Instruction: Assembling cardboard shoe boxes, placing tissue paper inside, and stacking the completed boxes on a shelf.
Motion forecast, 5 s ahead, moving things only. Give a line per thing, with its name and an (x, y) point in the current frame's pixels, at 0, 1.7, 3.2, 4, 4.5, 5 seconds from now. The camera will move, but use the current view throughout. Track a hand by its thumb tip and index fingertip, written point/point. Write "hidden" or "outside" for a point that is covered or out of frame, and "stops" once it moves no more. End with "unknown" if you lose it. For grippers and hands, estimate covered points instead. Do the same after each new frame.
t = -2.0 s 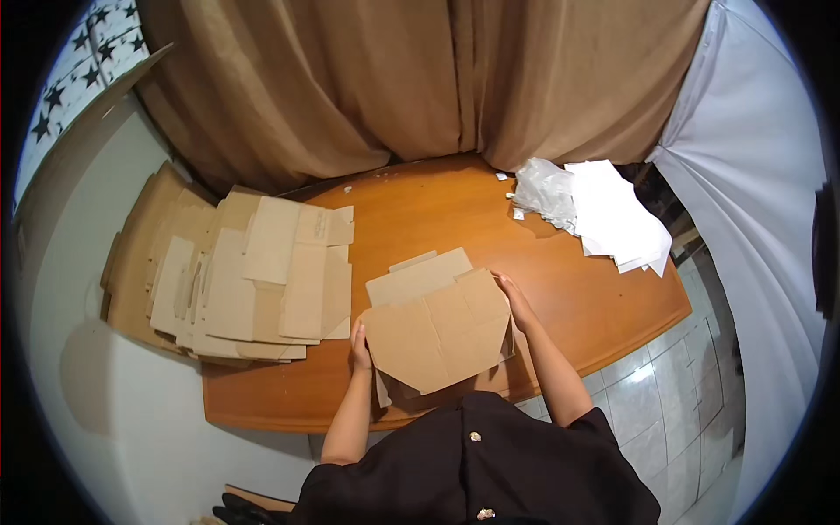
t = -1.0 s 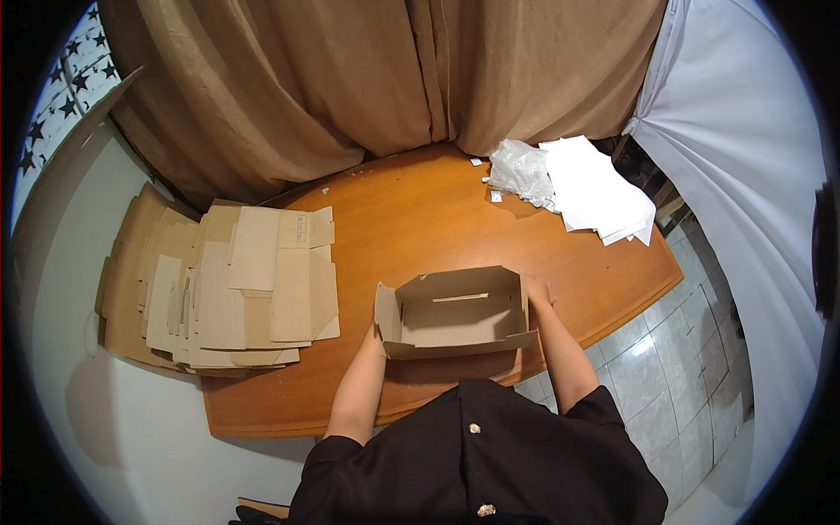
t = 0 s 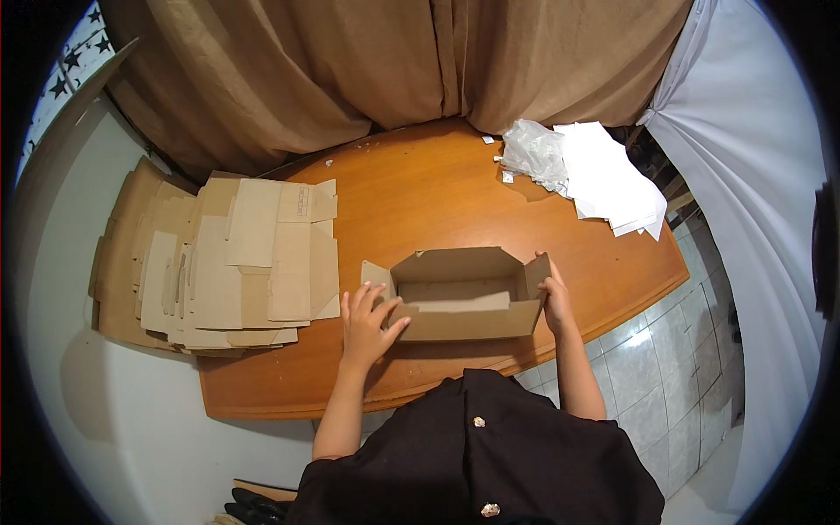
brown cardboard shoe box: (459, 297) (461, 297) (475, 279) (474, 275) (471, 279) (498, 252)
left hand: (404, 323)/(396, 304) (406, 297)/(398, 276) (423, 316)/(409, 284) (508, 331)/(520, 318) (456, 338)/(450, 310) (484, 298)/(477, 282)
right hand: (543, 284)/(538, 255) (522, 287)/(526, 268) (544, 308)/(547, 297) (538, 330)/(542, 311) (539, 325)/(541, 307) (566, 295)/(569, 279)

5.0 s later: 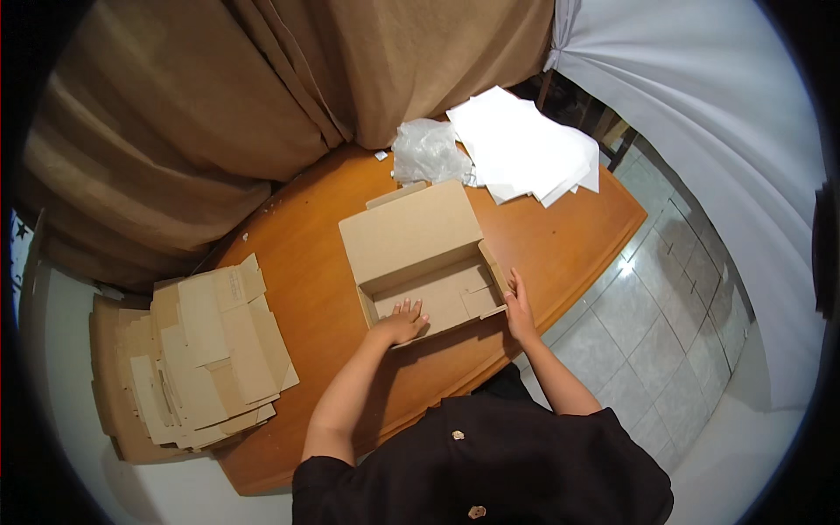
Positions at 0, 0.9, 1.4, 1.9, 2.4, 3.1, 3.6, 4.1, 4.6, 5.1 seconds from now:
brown cardboard shoe box: (423, 273) (441, 225) stops
white tissue paper sheet: (522, 146) (528, 143) (516, 198) (499, 228) (451, 266) (439, 265) (444, 288) (454, 283) stops
left hand: (427, 319)/(419, 303) (443, 262)/(444, 257) (487, 232)/(481, 250) (431, 285)/(424, 289) (408, 313)/(404, 321) (439, 280)/(434, 258) (459, 302)/(461, 281) (441, 335)/(432, 320) (447, 328)/(442, 326) (437, 302)/(432, 302)
right hand: (506, 293)/(507, 274) (537, 205)/(538, 202) (516, 273)/(517, 269) (476, 314)/(472, 309) (473, 315)/(462, 305) (498, 286)/(496, 282) (492, 219)/(489, 209) (463, 200)/(459, 193) (465, 200)/(463, 188) (466, 199)/(470, 196)

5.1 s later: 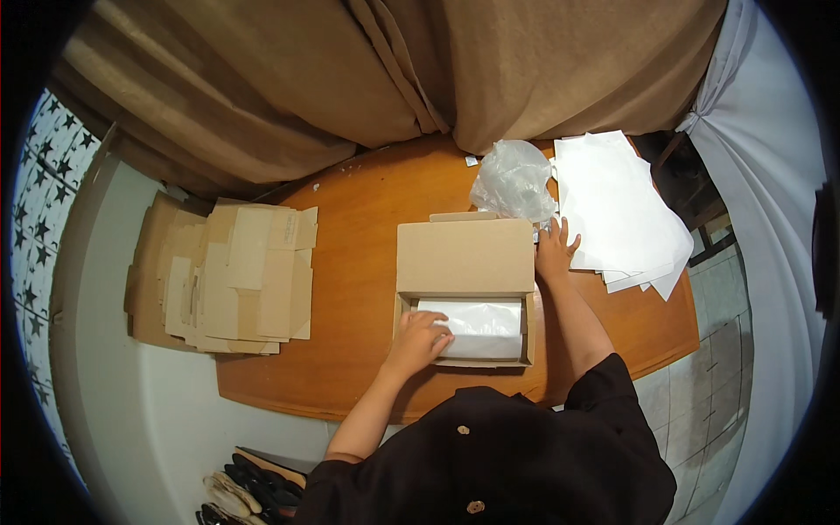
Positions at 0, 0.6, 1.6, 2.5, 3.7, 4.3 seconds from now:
brown cardboard shoe box: (466, 294) (466, 294) (455, 306) (460, 324) (470, 321) (409, 327)
small white silica gel packet: hidden (545, 250) (462, 328) hidden hidden hidden
left hand: (450, 340)/(447, 336) (451, 312)/(450, 310) (422, 365)/(415, 343) (424, 353)/(402, 325) (429, 355)/(415, 340) (353, 329)/(340, 313)
right hand: (535, 241)/(541, 239) (539, 268)/(546, 258) (501, 300)/(539, 270) (498, 355)/(542, 307) (512, 359)/(523, 334) (500, 325)/(506, 304)

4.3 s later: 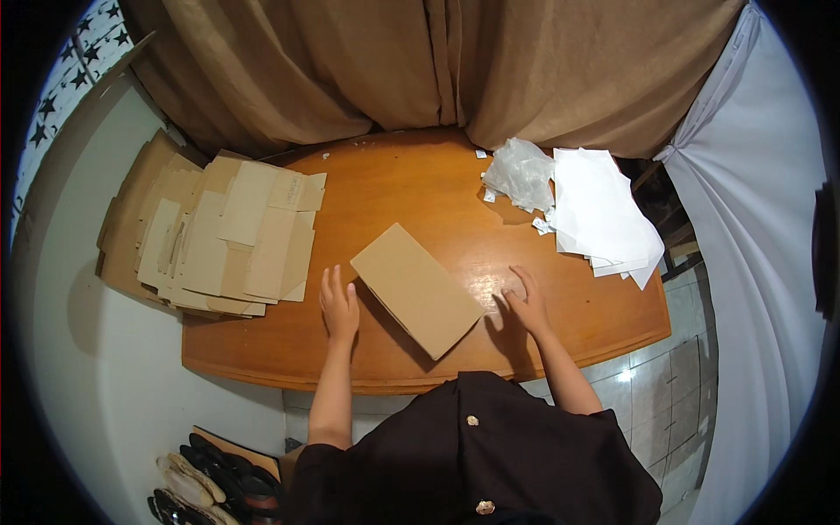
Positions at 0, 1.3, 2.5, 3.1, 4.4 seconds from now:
brown cardboard shoe box: (416, 290) (371, 482) hidden hidden hidden
left hand: (358, 288)/(347, 270) outside/(394, 515) unknown
right hand: (508, 290)/(513, 272) (458, 522)/(459, 505) unknown

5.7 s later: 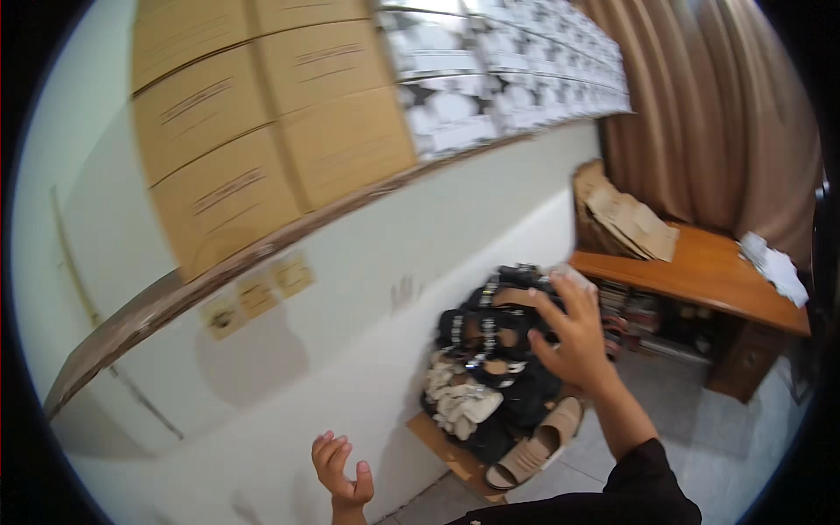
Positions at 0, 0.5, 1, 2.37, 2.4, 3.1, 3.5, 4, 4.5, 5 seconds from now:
brown cardboard shoe box: (651, 232) (651, 232) (651, 232) (679, 237) (684, 238) (708, 262) (714, 243) (718, 246) (721, 271) (712, 292)
left hand: (361, 465)/(348, 448) (587, 426)/(585, 413) (671, 343)/(673, 332) (671, 285)/(671, 280) (672, 287)/(674, 282) (680, 289)/(679, 284) (689, 240)/(687, 244) (701, 245)/(699, 251) (697, 253)/(693, 251) (689, 260)/(692, 272)
right hand: (538, 335)/(535, 296) (703, 371)/(708, 351) (723, 345)/(727, 331) (721, 283)/(720, 279) (720, 283)/(719, 278) (724, 295)/(729, 289) (741, 276)/(741, 277) (738, 251)/(731, 255) (749, 270)/(741, 271) (734, 278)/(733, 284)

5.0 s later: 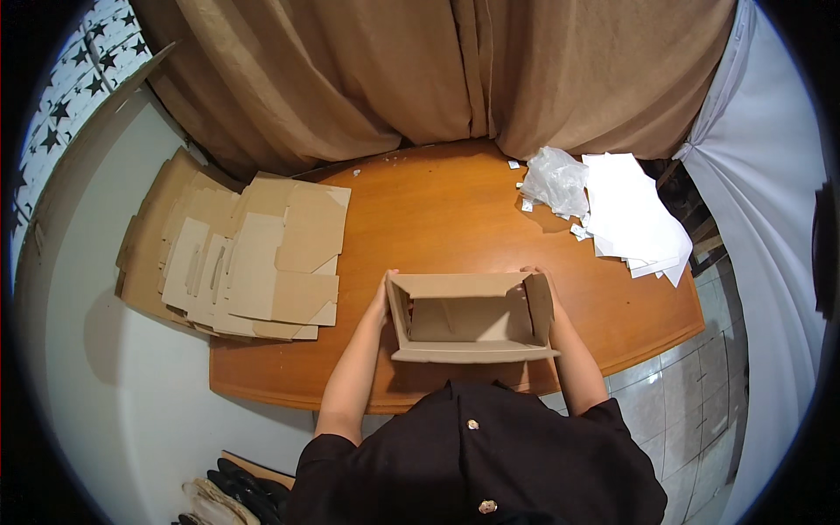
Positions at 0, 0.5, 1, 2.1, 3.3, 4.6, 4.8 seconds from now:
brown cardboard shoe box: (471, 316) (471, 316) (473, 312) (470, 303) (471, 317) (474, 308) (475, 293)
left hand: (398, 270)/(416, 283) (369, 285)/(373, 273) (415, 324)/(402, 296) (436, 335)/(429, 315) (432, 310)/(397, 286) (436, 306)/(406, 289) (446, 302)/(400, 272)
right hand: (522, 269)/(520, 276) (563, 266)/(560, 263) (551, 303)/(553, 267) (504, 306)/(511, 270) (512, 309)/(533, 280) (515, 308)/(541, 279) (512, 305)/(540, 277)

